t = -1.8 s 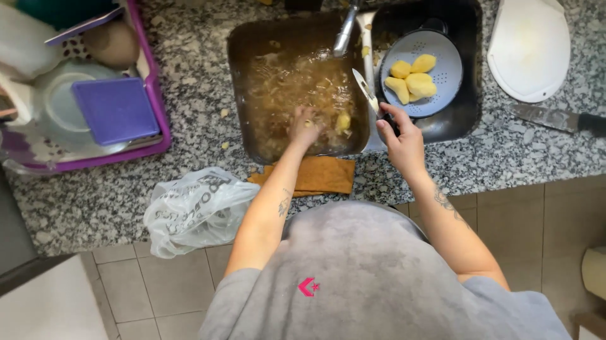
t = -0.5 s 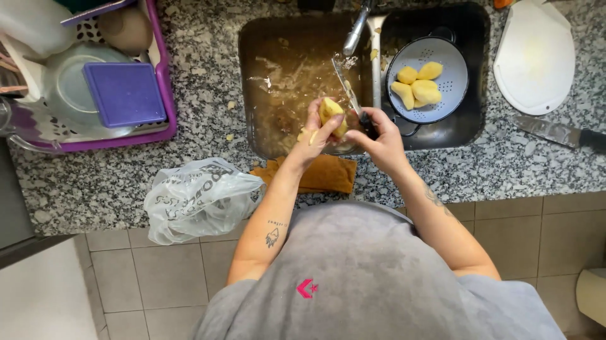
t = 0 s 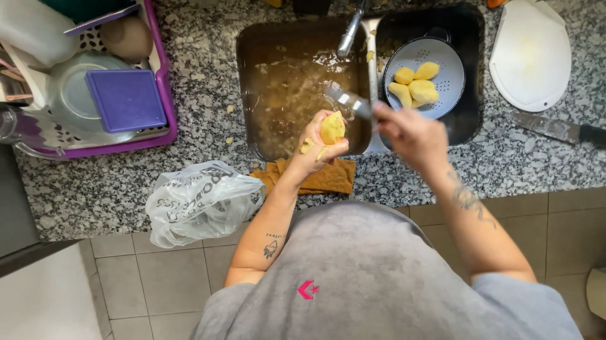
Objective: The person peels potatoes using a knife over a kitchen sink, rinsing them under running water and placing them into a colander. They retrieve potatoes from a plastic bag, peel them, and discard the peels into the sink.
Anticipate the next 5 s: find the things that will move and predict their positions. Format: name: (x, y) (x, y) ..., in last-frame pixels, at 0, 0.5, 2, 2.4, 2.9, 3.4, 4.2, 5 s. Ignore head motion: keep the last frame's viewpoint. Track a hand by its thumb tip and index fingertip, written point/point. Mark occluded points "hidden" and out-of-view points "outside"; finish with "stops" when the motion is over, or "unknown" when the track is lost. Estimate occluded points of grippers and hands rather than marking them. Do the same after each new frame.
black-handled peeling knife: (365, 109) (354, 116) (358, 99) (355, 111) (358, 96) (352, 112) (362, 106) hidden
yellow potato: (332, 127) (323, 126) (320, 130) (320, 135) (333, 113) (327, 131) (321, 134) (299, 113)
left hand: (347, 143)/(342, 120) (339, 142)/(328, 111) (340, 146)/(328, 129) (338, 146)/(326, 129) (313, 116)/(328, 96) (339, 154)/(334, 112) (334, 157)/(335, 117) (306, 87)/(302, 90)
right hand: (379, 128)/(376, 113) (362, 128)/(359, 111) (373, 117)/(369, 105) (372, 124)/(365, 111) (336, 125)/(344, 103) (361, 122)/(356, 106) (375, 122)/(369, 105) (340, 101)/(342, 87)

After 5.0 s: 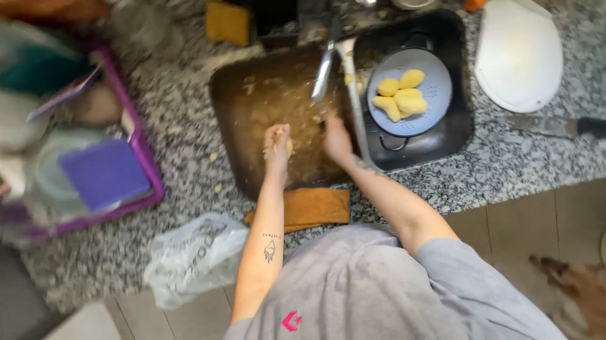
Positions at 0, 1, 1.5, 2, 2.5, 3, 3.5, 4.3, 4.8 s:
black-handled peeling knife: hidden (322, 126) (401, 108) (309, 130) (312, 140) (306, 159) (313, 181) (478, 151) (506, 163)
yellow potato: (286, 144) (303, 136) (415, 104) (423, 111) stops
left hand: (287, 125)/(284, 127) (284, 127)/(285, 117) (304, 139)/(301, 138) (293, 158)/(294, 158) (280, 176)/(250, 163) (231, 202)/(224, 196) (244, 207)/(239, 206) (293, 160)/(294, 141) (365, 74)/(365, 48)
right hand: (325, 130)/(325, 114) (299, 145)/(317, 139) (391, 131)/(405, 124) (300, 158)/(304, 149) (301, 183)/(307, 180) (300, 202)/(307, 199) (312, 225)/(314, 213) (480, 180)/(495, 174) (480, 139)/(489, 124)

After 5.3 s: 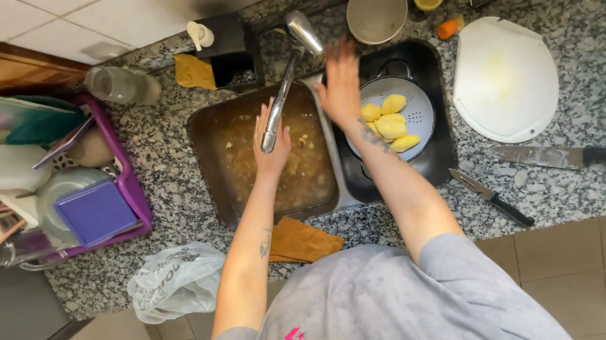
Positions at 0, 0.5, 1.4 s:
left hand: (286, 127)/(278, 104) (318, 140)/(325, 112) (313, 209)/(314, 192)
right hand: (314, 82)/(328, 43) (324, 195)/(322, 188) (332, 266)/(338, 242)

